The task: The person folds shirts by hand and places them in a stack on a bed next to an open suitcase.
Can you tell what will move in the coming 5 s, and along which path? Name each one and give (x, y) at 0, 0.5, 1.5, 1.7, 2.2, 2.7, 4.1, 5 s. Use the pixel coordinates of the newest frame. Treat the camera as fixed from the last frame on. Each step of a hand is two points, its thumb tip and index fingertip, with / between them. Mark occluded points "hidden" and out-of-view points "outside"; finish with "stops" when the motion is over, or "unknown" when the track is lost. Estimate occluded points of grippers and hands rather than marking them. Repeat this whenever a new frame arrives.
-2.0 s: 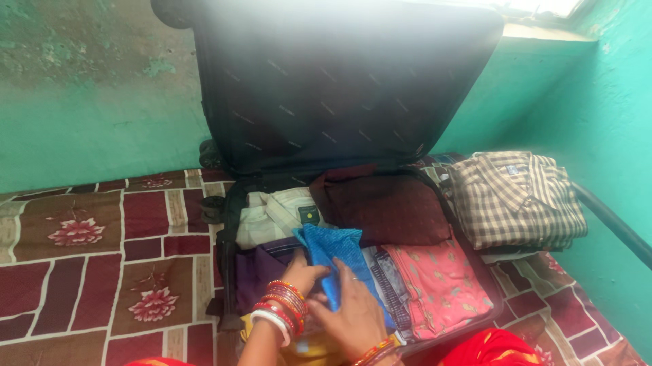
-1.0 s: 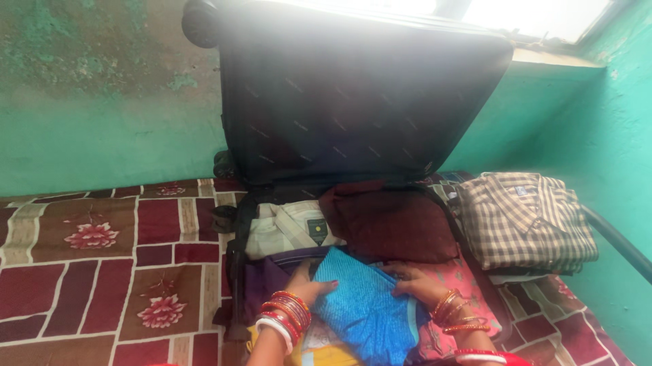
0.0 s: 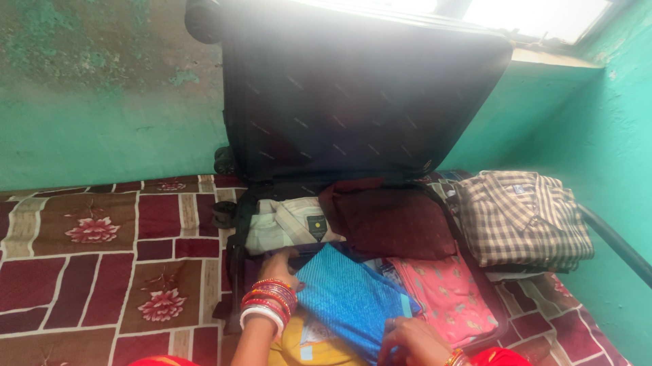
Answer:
left hand: (300, 284)/(293, 256) (319, 276)/(302, 261) (326, 271)/(312, 258) (327, 272)/(314, 257) (329, 275)/(317, 249) (330, 275)/(320, 260) (313, 268)/(294, 246) (311, 277)/(283, 274)
right hand: (396, 362)/(385, 363) (404, 301)/(408, 288) (398, 297)/(408, 283) (398, 296)/(407, 290) (382, 294)/(393, 283) (398, 300)/(403, 292) (393, 303)/(407, 272) (386, 303)/(386, 288)

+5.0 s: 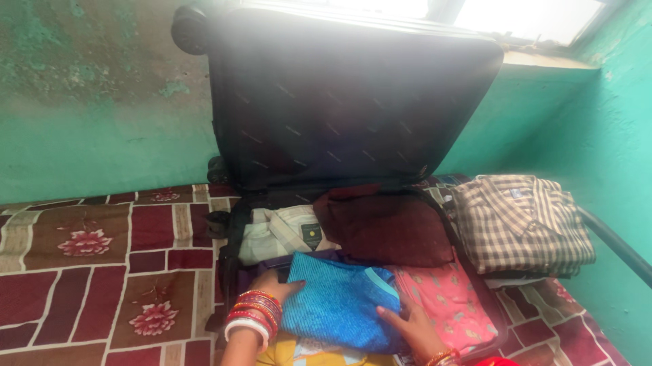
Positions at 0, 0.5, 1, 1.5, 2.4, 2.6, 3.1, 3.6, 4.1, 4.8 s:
folded blue shirt: (340, 304) (341, 306) (341, 309) (337, 304) (338, 304) (337, 304) (339, 308) (363, 314) (459, 292) (585, 226)
left hand: (305, 285)/(278, 281) (301, 286)/(280, 278) (303, 279)/(296, 257) (296, 267)/(287, 255) (302, 271)/(289, 258) (300, 274)/(286, 258) (303, 287)/(284, 272) (322, 297)/(299, 275) (421, 274)/(401, 255) (542, 216)/(519, 195)
right hand: (382, 311)/(382, 295) (388, 300)/(400, 278) (367, 291)/(368, 269) (369, 272)/(378, 267) (369, 296)/(379, 285) (376, 302)/(383, 283) (380, 316)/(385, 296) (411, 314)/(404, 289) (513, 298)/(502, 272) (650, 224)/(631, 204)

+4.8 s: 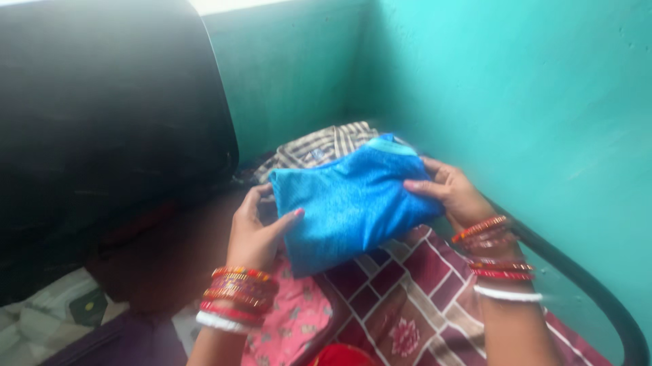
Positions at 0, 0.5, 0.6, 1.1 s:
folded blue shirt: (352, 204) (348, 180) (350, 183) (353, 169)
left hand: (300, 213)/(283, 189) (329, 197)/(298, 180) (328, 198)/(299, 180) (367, 184)/(349, 149)
right hand: (407, 183)/(396, 161) (394, 172)/(395, 158) (397, 174)/(399, 157) (373, 158)/(379, 140)

